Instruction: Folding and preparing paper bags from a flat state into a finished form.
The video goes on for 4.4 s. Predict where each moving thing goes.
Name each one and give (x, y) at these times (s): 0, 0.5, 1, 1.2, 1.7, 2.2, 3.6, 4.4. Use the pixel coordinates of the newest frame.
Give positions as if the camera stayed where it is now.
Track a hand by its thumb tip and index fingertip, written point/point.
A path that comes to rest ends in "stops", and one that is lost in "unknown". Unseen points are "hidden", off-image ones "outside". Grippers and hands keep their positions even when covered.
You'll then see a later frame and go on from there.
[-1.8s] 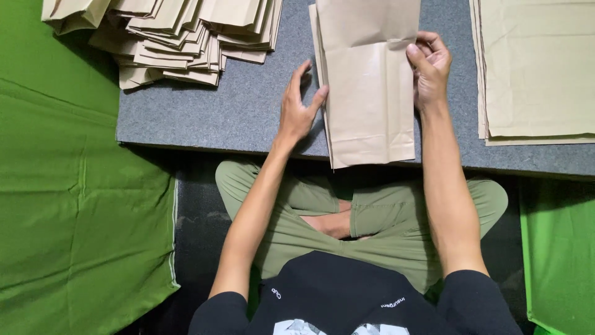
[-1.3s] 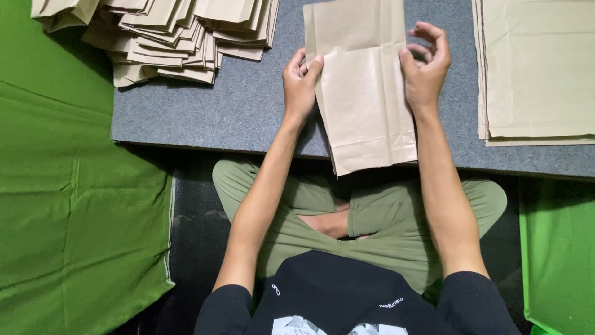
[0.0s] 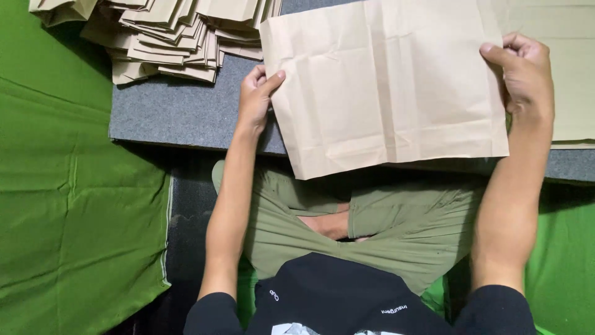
brown paper bag sheet: (384, 86) (371, 89) (365, 88) (368, 85) (366, 98) (366, 97) (362, 101) (362, 101)
left hand: (282, 76)/(279, 70) (274, 73)/(275, 58) (271, 74)/(272, 55) (272, 70)/(272, 61) (263, 68)/(264, 68) (263, 68)/(266, 68) (325, 86)/(298, 53) (318, 87)/(294, 53)
right hand: (486, 49)/(494, 52) (466, 56)/(471, 40) (448, 32)/(454, 18) (455, 30)/(460, 21) (463, 34)/(464, 32) (423, 9)/(415, 1) (376, 82)/(417, 49) (349, 91)/(390, 49)

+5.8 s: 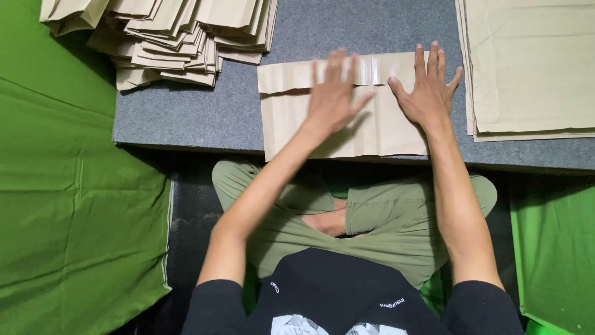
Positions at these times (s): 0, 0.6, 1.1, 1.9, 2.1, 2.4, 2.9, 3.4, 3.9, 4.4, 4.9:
left hand: (374, 91)/(354, 53) (356, 88)/(331, 57) (296, 87)/(265, 63) (281, 77)/(267, 66) (271, 74)/(263, 62) (267, 72)/(263, 69) (268, 80)/(264, 71) (286, 76)/(277, 61) (278, 93)/(286, 66) (286, 94)/(281, 67) (286, 94)/(282, 67)
right hand: (391, 80)/(421, 48) (392, 81)/(422, 49) (392, 80)/(421, 48) (392, 81)/(423, 48) (393, 81)/(423, 48) (393, 81)/(424, 48) (393, 81)/(424, 48) (392, 80)/(423, 47) (393, 79)/(423, 46) (400, 72)/(426, 46) (435, 57)/(440, 44)

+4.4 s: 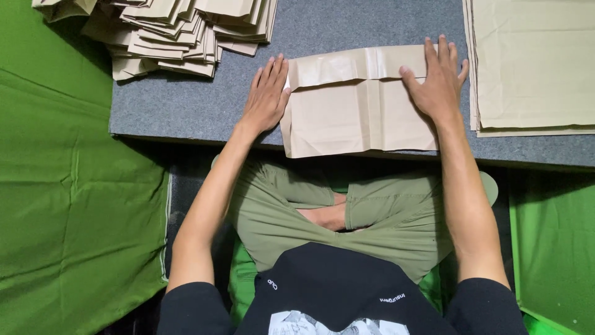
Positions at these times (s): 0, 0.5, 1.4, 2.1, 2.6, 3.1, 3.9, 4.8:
brown paper bag sheet: (363, 100) (366, 100) (365, 101) (364, 101) (362, 101) (361, 102) (358, 109) (350, 110)
left hand: (287, 88)/(283, 60) (288, 88)/(284, 60) (287, 89)/(283, 61) (287, 89)/(282, 59) (286, 91)/(279, 67) (277, 75)/(271, 62) (274, 72)/(270, 58) (412, 74)/(425, 60)
right hand: (404, 68)/(430, 41) (439, 52)/(445, 39) (446, 49)/(443, 30) (426, 57)/(436, 47) (426, 58)/(435, 51) (427, 62)/(438, 50) (432, 67)/(433, 54) (425, 73)/(429, 75)

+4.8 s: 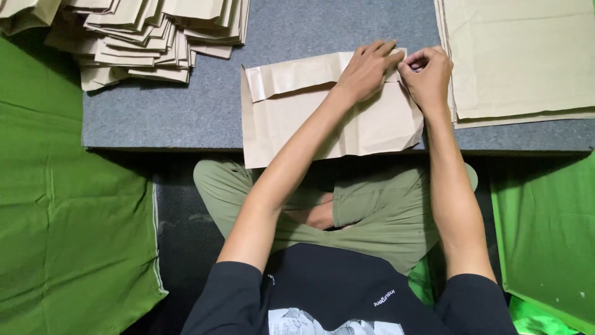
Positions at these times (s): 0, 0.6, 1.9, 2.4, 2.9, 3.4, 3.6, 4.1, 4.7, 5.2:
left hand: (389, 67)/(401, 52) (387, 67)/(400, 50) (383, 71)/(397, 53) (382, 72)/(396, 54) (384, 74)/(398, 55) (386, 71)/(399, 53) (383, 73)/(400, 49) (380, 77)/(398, 47) stops
right hand: (402, 65)/(406, 67) (416, 124)/(424, 121) (374, 140)/(393, 100) (371, 177)/(394, 136) (387, 95)/(407, 61) (370, 120)/(399, 80) (369, 122)/(399, 80) (369, 127)/(399, 84) (366, 178)/(404, 131) (402, 96)/(411, 64)

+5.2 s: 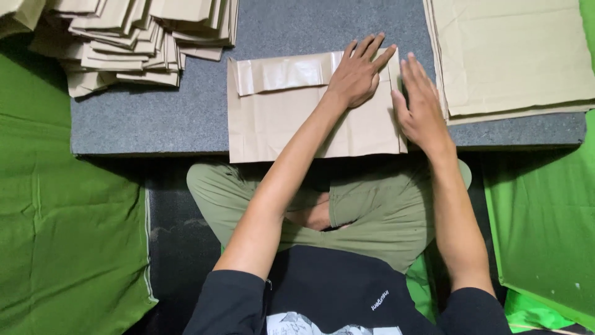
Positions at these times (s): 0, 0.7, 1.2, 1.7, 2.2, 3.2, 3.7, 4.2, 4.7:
brown paper bag sheet: (315, 104) (327, 94) (329, 90) (337, 90) (341, 90) stops
left hand: (373, 75)/(391, 45) (349, 59)/(351, 21) (276, 65)/(250, 30) (275, 60)/(258, 25) (260, 51)/(253, 44) (290, 86)/(272, 63) (290, 149)/(264, 111) (272, 138)/(254, 112) (271, 64)/(266, 40)
right hand: (394, 95)/(403, 62) (373, 104)/(404, 66) (345, 77)/(362, 31) (285, 51)/(282, 36) (282, 51)/(269, 20) (281, 49)/(275, 26) stops

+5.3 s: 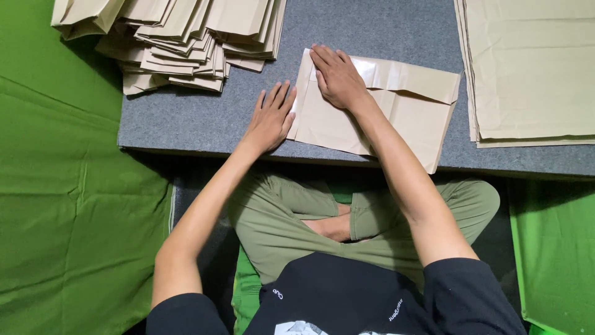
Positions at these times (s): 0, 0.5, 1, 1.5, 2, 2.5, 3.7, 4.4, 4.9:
brown paper bag sheet: (373, 109) (372, 107) (371, 108) (370, 109) (372, 109) (373, 103) (369, 103) (379, 101) (384, 100)
left hand: (292, 114)/(293, 87) (283, 138)/(290, 115) (278, 143)/(287, 128) (278, 145)/(287, 129) (280, 144)/(289, 132) (269, 128)/(270, 115) (298, 72)/(294, 67) (323, 42)/(321, 38) (347, 43)/(340, 31)
right hand: (318, 72)/(313, 50) (318, 70)/(312, 47) (318, 70)/(313, 47) (316, 76)/(315, 53) (300, 84)/(307, 65) (308, 77)/(311, 56) (441, 77)/(456, 72) (440, 71)/(447, 46) (365, 81)/(363, 74)

